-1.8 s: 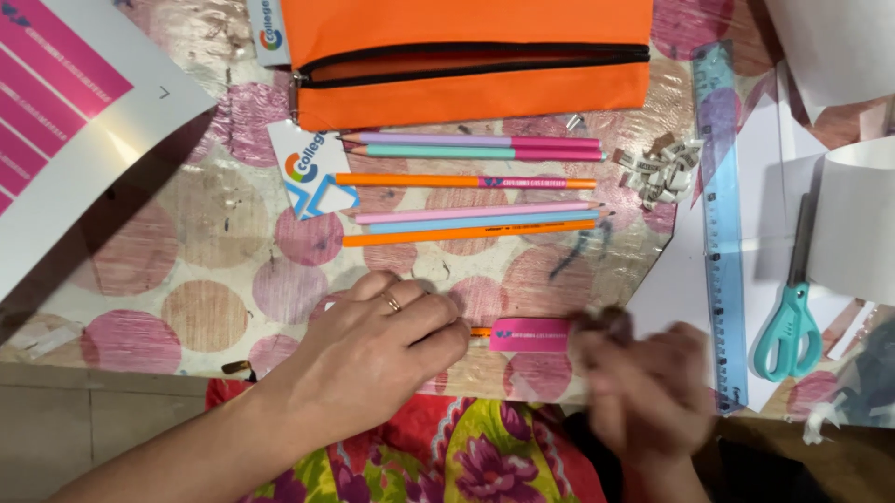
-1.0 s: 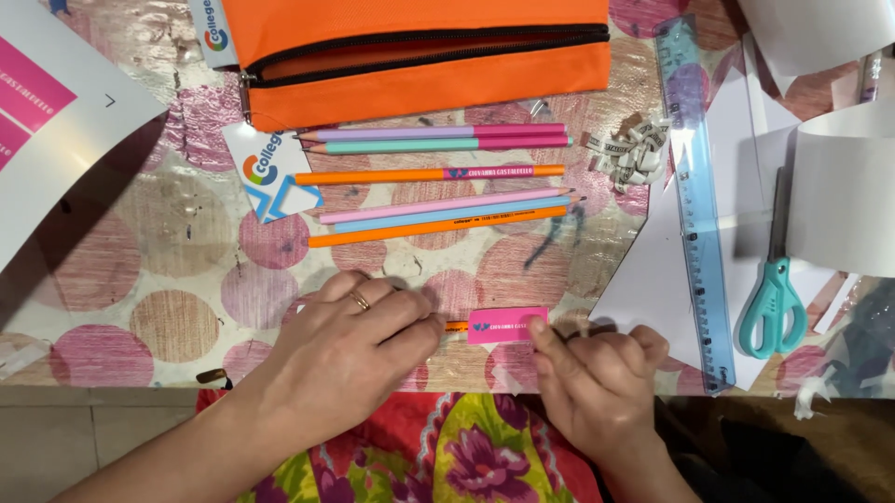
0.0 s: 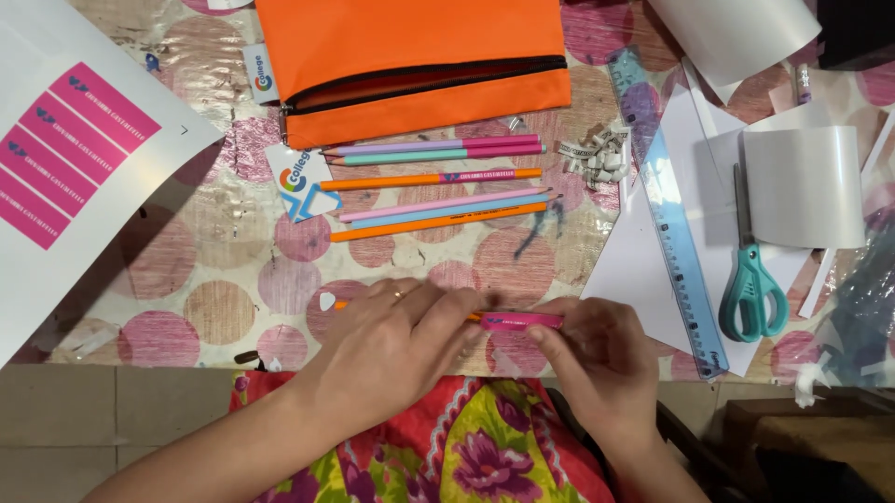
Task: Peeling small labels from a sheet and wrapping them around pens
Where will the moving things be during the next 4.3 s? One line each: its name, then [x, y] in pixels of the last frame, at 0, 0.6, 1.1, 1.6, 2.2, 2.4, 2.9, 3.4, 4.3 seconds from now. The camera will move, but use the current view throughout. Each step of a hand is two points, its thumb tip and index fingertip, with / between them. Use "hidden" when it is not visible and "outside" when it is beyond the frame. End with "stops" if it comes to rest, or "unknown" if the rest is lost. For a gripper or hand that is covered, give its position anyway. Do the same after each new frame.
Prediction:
orange pencil: [449, 314] [445, 319] [446, 324] [446, 330] [444, 326] [447, 329] [449, 339] stops
left hand: [477, 327]/[476, 297] [464, 339]/[488, 314] [483, 334]/[488, 306] [487, 347]/[488, 314] [459, 346]/[474, 326] [458, 347]/[468, 334] [488, 357]/[461, 344] [487, 352]/[458, 344] [468, 352]/[472, 338]
right hand: [535, 338]/[571, 326] [534, 334]/[554, 332] [523, 326]/[513, 329] [540, 350]/[518, 326] [549, 334]/[528, 330] [570, 324]/[525, 322] [549, 323]/[544, 329] [549, 322]/[526, 326] [523, 325]/[524, 317]

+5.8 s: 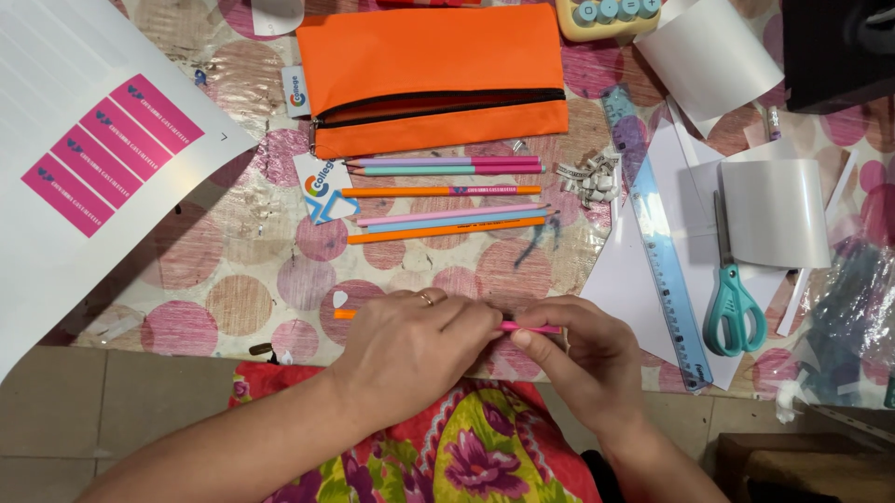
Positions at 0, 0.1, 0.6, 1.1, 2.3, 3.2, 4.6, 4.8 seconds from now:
orange pencil: [450, 321] [451, 320] [447, 322] [442, 323] [445, 331] [443, 334] [444, 169] [434, 188]
pink name label: [526, 328] [523, 331] [516, 330] [515, 333] [500, 337] [511, 337] [502, 172] [495, 180]
left hand: [490, 323]/[483, 324] [503, 328]/[482, 324] [496, 325]/[466, 334] [484, 329]/[463, 333] [483, 333]/[472, 339] [470, 339]/[471, 344] [333, 266]/[331, 255] [340, 254]/[350, 243]
right hand: [515, 339]/[518, 326] [513, 338]/[516, 327] [512, 336]/[506, 326] [544, 328]/[512, 316] [508, 339]/[502, 326] [541, 350]/[511, 318] [532, 176]/[519, 166] [518, 176]/[505, 171]

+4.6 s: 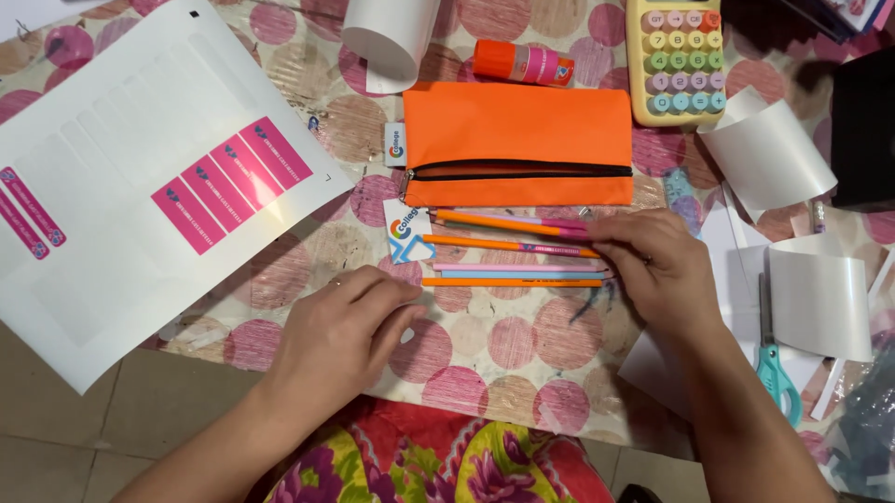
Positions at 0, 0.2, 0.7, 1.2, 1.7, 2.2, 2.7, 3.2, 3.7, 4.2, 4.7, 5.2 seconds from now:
orange pencil: [512, 224] [503, 241] [486, 248] stops
white sheet of pink labels: [133, 189] [133, 189] [133, 189] [148, 221] [155, 216] [128, 242] [137, 225] [137, 225] [148, 226] [160, 237] [152, 243] [155, 250]
pink name label: [187, 215] [187, 215] [187, 215] [187, 215] [228, 235] [208, 249] [219, 242] [217, 244] [221, 244] [233, 250] [225, 254] [228, 256]
left hand: [420, 310]/[419, 299] [424, 298]/[435, 289] [253, 334]/[260, 313] [185, 319]/[225, 306] [193, 321]/[212, 325] [133, 345]/[167, 317] [146, 341]/[182, 316] [150, 345]/[176, 310] [147, 348]/[158, 311] [172, 351]/[172, 304] [153, 353]/[166, 301] [160, 344]/[188, 324]
right hand: [600, 244]/[590, 234] [591, 244]/[579, 238] [425, 308]/[419, 287] [196, 308]/[180, 292] [189, 311]/[182, 289] [194, 317]/[178, 297] [202, 310]/[191, 288] [204, 308]/[189, 293] [206, 317]/[193, 301] [221, 321]/[211, 302] [210, 329]/[200, 308] [214, 327]/[205, 309]

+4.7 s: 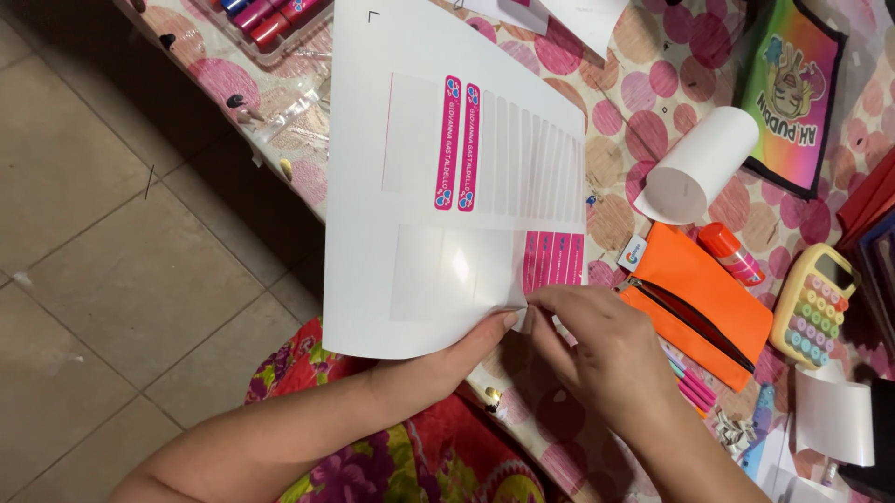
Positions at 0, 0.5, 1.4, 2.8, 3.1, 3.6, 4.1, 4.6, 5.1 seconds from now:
white sheet of pink labels: [464, 211] [459, 215] [464, 203] [475, 212] [479, 216] [484, 206] [480, 205] [484, 177] [403, 132]
pink name label: [531, 261] [527, 263] [530, 260] [539, 262] [538, 262] [540, 260] [543, 257] [655, 361] [769, 467]
left hand: [508, 319]/[511, 279] [510, 314]/[509, 304] [504, 316]/[505, 279] [514, 325]/[516, 320] [515, 319]/[512, 312] [514, 319]/[510, 314] [511, 313]/[504, 272] [494, 293]/[494, 305] [567, 411]/[577, 400]
right hand: [528, 320]/[530, 300] [527, 319]/[530, 302] [538, 312]/[535, 299] [532, 308]/[539, 302] [529, 310]/[539, 295] [547, 320]/[542, 298] [548, 300]/[549, 291] [725, 200]/[708, 195] [792, 497]/[794, 478]

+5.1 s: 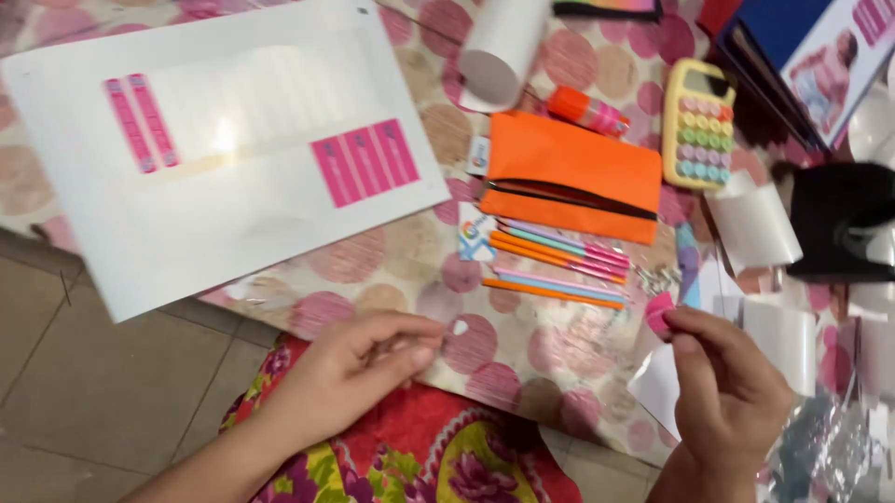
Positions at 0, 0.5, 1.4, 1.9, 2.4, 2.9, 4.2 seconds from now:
pink name label: [659, 314] [682, 386] [637, 398] [619, 403] [609, 375] [612, 372] [602, 360]
orange pencil: [552, 293] [569, 294] [549, 352] stops
left hand: [425, 352]/[446, 333] [536, 310]/[554, 299] [618, 411]/[621, 356] [608, 395]/[621, 372] [601, 359]/[605, 350] [601, 360]/[603, 352] [578, 349]/[597, 334]
right hand: [685, 334]/[682, 315] [708, 398]/[719, 396] [655, 415]/[664, 402] [633, 416]/[630, 411] [628, 393]/[651, 391] [621, 396]/[641, 397] [615, 378]/[657, 396]

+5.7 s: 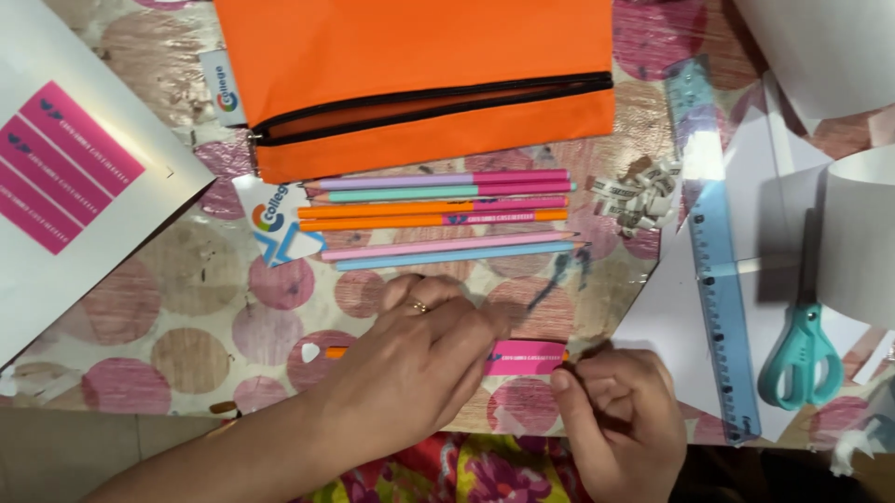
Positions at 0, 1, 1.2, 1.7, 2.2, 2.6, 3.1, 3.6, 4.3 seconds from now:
pink name label: [524, 358] [519, 356] [519, 356] [520, 363] [542, 393] [542, 399] [543, 409] [542, 407] [542, 390]
orange pencil: [449, 354] [439, 352] [439, 351] [442, 353] [461, 364] [461, 378] [458, 385] [457, 385] [454, 375]
left hand: [485, 347]/[504, 327] [429, 365]/[448, 352] [431, 364]/[448, 350] [447, 374]/[451, 359] [426, 381]/[467, 363] [468, 411]/[479, 394] [496, 417]/[493, 385] [472, 400]/[488, 387] [490, 411]/[505, 380]
right hand: [557, 376]/[575, 373] [501, 387]/[487, 366] [511, 382]/[501, 359] [585, 395]/[589, 367] [582, 413]/[612, 375] [572, 407]/[633, 384] [572, 417]/[623, 399] [584, 418]/[588, 409] [563, 397]/[595, 385]

